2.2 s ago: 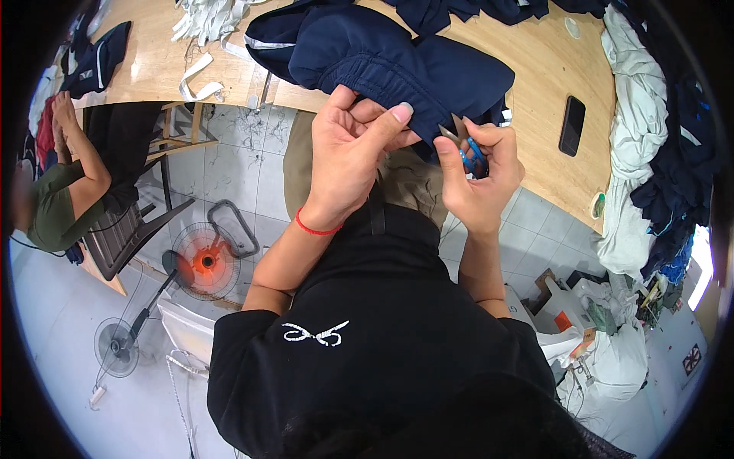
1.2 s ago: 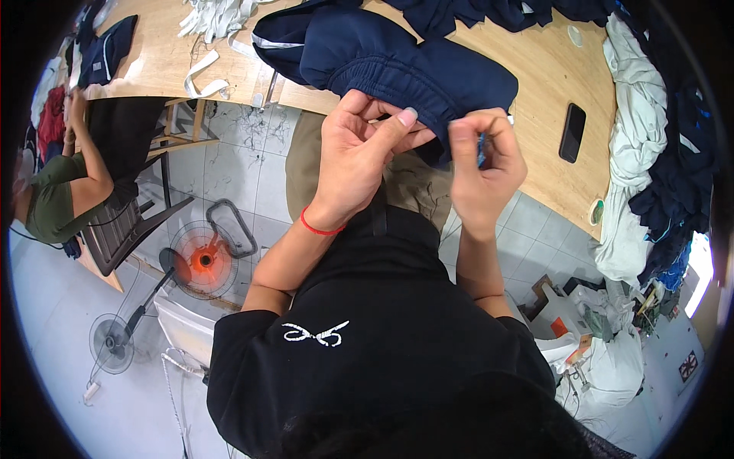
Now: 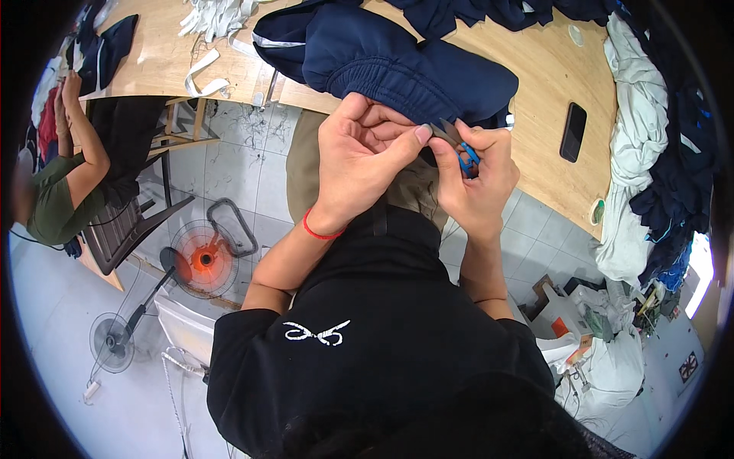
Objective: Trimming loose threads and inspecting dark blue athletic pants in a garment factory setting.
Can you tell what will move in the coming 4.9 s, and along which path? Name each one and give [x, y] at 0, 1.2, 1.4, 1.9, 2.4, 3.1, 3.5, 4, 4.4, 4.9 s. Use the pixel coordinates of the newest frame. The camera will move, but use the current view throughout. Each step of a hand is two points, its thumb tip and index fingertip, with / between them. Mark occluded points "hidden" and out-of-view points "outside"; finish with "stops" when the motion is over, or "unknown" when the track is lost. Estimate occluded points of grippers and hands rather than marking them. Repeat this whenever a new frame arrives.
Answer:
navy athletic pants with white stripe: [384, 67] [390, 58] [392, 56] [428, 77] [447, 97] [438, 105] [440, 75] [419, 76] [388, 83] [374, 83]
blue-handled thread snips: [461, 149] [451, 132] [464, 120] [545, 143] [566, 155] [577, 158] [560, 153] [558, 165] [492, 106] [548, 158]
left hand: [421, 132]/[395, 118] [381, 96]/[368, 71] [412, 123]/[403, 100] [424, 103]/[418, 93] [404, 104]/[416, 84] [365, 94]/[348, 86] [411, 91]/[419, 83] [429, 101]/[432, 57] [410, 130]/[385, 35] [289, 104]/[274, 26]
right hand: [437, 137]/[464, 127] [437, 119]/[419, 119] [446, 106]/[435, 112] [523, 112]/[519, 108] [545, 119]/[537, 114] [565, 130]/[553, 122] [547, 131]/[538, 126] [551, 141]/[542, 134] [464, 96]/[470, 80] [516, 134]/[516, 128]

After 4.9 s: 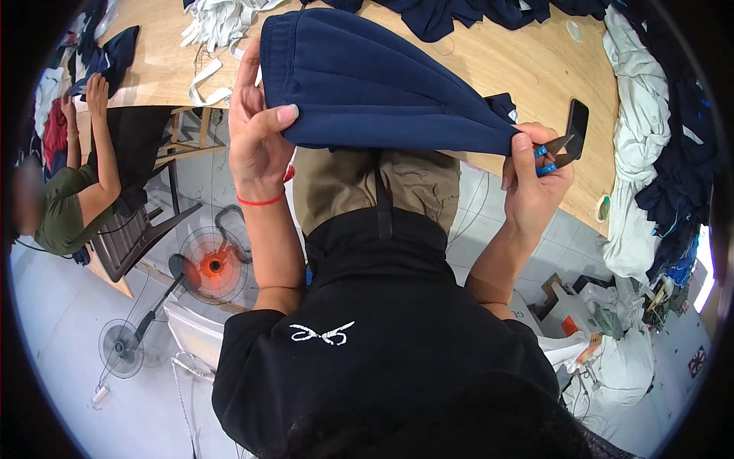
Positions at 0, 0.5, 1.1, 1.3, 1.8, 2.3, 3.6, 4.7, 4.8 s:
navy athletic pants with white stripe: [373, 90] [371, 85] [362, 88] [374, 88] [372, 91] [389, 100] [381, 92] [362, 104] [363, 103]
blue-handled thread snips: [548, 157] [535, 155] [447, 117] [464, 111] [474, 121] [498, 135] [503, 145] [503, 186] [504, 184]
left hand: [291, 113]/[272, 37] [295, 102]/[271, 26] [276, 94]/[332, 58] [363, 111]/[382, 98] [334, 105]/[372, 88] [409, 138]/[413, 108] [392, 136]/[394, 102] [370, 166]/[359, 156] [373, 176]/[363, 164]
right hand: [516, 134]/[515, 128] [495, 136]/[502, 121] [412, 116]/[407, 114] [432, 109]/[426, 110] [437, 113]/[438, 115] [459, 116]/[457, 123] [460, 120]/[470, 87] [457, 175]/[481, 134] [450, 158]/[481, 102]

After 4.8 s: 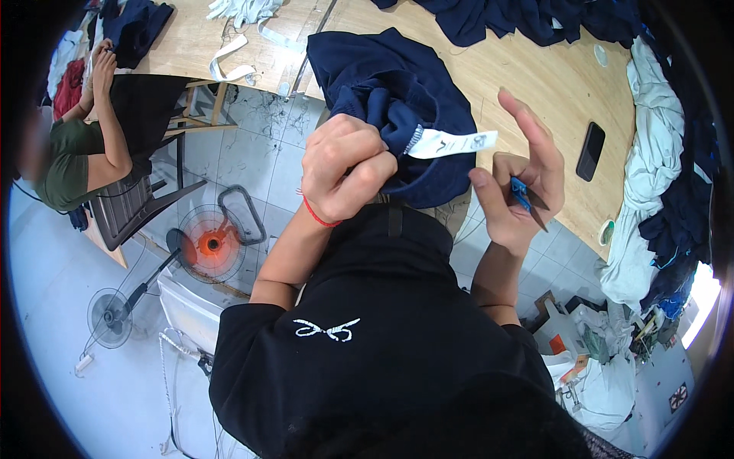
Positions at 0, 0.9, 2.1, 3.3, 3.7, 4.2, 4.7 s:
navy athletic pants with white stripe: [396, 98] [388, 93] [375, 63] [394, 73] [397, 74] [401, 77] [402, 64]
blue-handled thread snips: [525, 197] [464, 216] [514, 147] [548, 138] [558, 150] [577, 173] [519, 154]
left hand: [396, 172]/[389, 158] [384, 186]/[370, 170] outside [292, 105]/[283, 80] [322, 105]/[306, 68] [302, 101]/[297, 90] [324, 70]/[359, 51]
right hand: [475, 164]/[513, 113] [407, 211]/[421, 140] [494, 132]/[490, 125] [515, 123]/[518, 112] [522, 133]/[536, 122] [551, 153]/[561, 148] [524, 125]/[522, 109]

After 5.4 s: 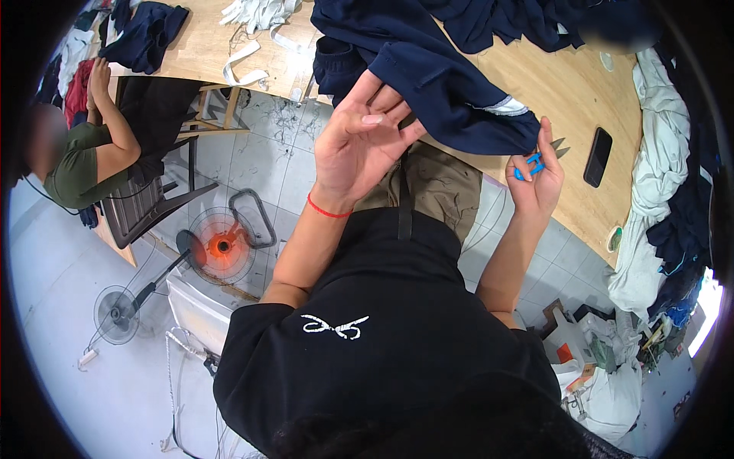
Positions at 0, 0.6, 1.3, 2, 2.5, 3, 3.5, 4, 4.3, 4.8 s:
navy athletic pants with white stripe: [424, 71] [428, 76] [419, 59] [416, 54] [447, 77] [441, 89] [439, 91] [431, 83] [432, 83] [439, 85]
blue-handled thread snips: [537, 162] [556, 165] [501, 116] [548, 132] [571, 152] [534, 146] [528, 149] [527, 143] [496, 126] [527, 154]
left hand: [375, 116]/[407, 58] [389, 140]/[413, 51] [406, 118]/[395, 118] [398, 134]/[398, 118] [402, 67]/[421, 69] [391, 114]/[386, 96] [369, 105]/[394, 103] [314, 89]/[341, 68] [373, 105]/[368, 87] [422, 152]/[428, 163]
right hand: [542, 137]/[542, 118] [531, 149]/[535, 128] [485, 108]/[494, 94] [532, 114]/[527, 106] [559, 131]/[555, 124] [522, 132]/[519, 127] [511, 138]/[510, 139] [512, 126]/[507, 117] [470, 118]/[473, 112] [532, 122]/[529, 133]

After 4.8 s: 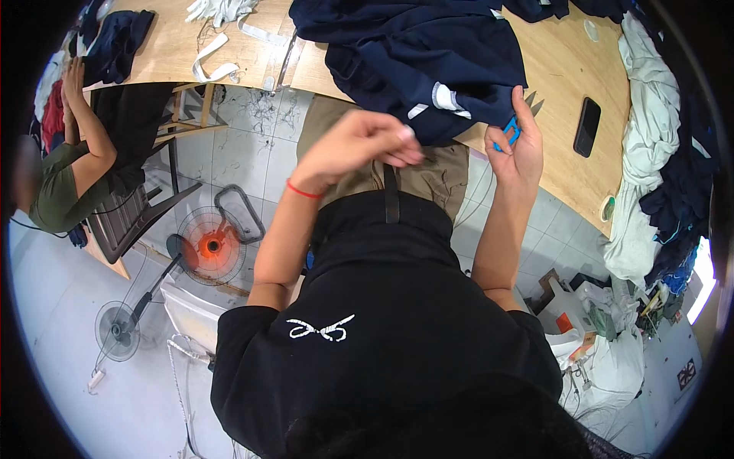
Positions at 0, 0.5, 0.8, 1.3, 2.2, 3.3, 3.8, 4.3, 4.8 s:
navy athletic pants with white stripe: [419, 60] [418, 55] [419, 54] [425, 70] [420, 93] [420, 57] [421, 55] [425, 51] [427, 49]
blue-handled thread snips: [516, 126] [513, 140] [522, 141] [531, 141] [570, 148] [546, 144] [486, 174] [483, 178] [480, 153]
left hand: [406, 130]/[413, 141] [421, 82]/[429, 84] [395, 81]/[398, 73] [354, 103]/[399, 68] [294, 126]/[325, 114] [437, 120]/[444, 122] [442, 108]/[451, 107] [447, 111]/[431, 83] [440, 103]/[424, 75]
right hand: [520, 93]/[517, 105] [523, 107]/[522, 111] [531, 111]/[529, 114] [538, 122]/[538, 111] [564, 151]/[571, 139] [531, 118]/[531, 104] [460, 147]/[470, 130] [463, 141]/[469, 138] [450, 151]/[477, 129]

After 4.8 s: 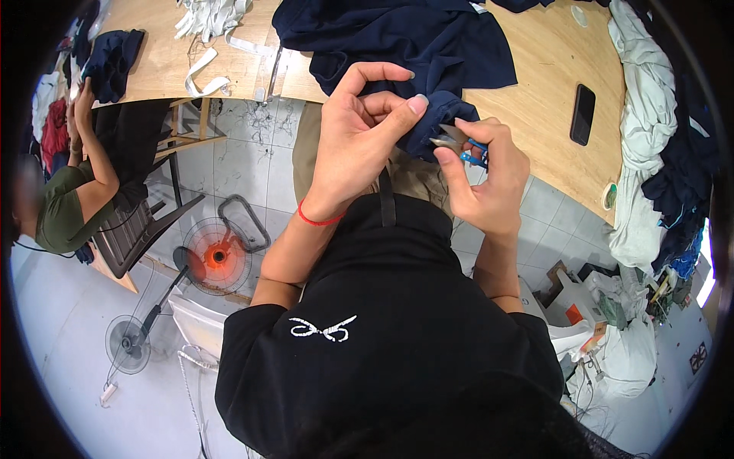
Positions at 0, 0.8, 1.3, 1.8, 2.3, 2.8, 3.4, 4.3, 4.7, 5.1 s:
navy athletic pants with white stripe: [407, 48] [352, 62] [400, 29] [430, 69] [430, 69] [418, 68] [419, 81] [402, 66] [413, 55] [413, 55]
blue-handled thread snips: [468, 149] [577, 127] [521, 122] [557, 150] [549, 133] [537, 121] [477, 95] [493, 121] [462, 131] [437, 129]
left hand: [423, 102]/[405, 75] [208, 86]/[190, 80] [368, 56]/[362, 41] [271, 29]/[283, 18] [381, 69]/[363, 51] [412, 81]/[391, 43] [429, 82]/[429, 60] [430, 104]/[416, 79] [430, 121]/[428, 86] [435, 102]/[435, 86]
right hand: [438, 149]/[463, 125] [564, 118]/[578, 118] [508, 109]/[516, 106] [555, 134]/[547, 129] [534, 110]/[534, 108] [521, 97]/[525, 98] [460, 81]/[464, 85] [468, 105]/[459, 109] [441, 116]/[446, 117] [440, 121]/[450, 116]

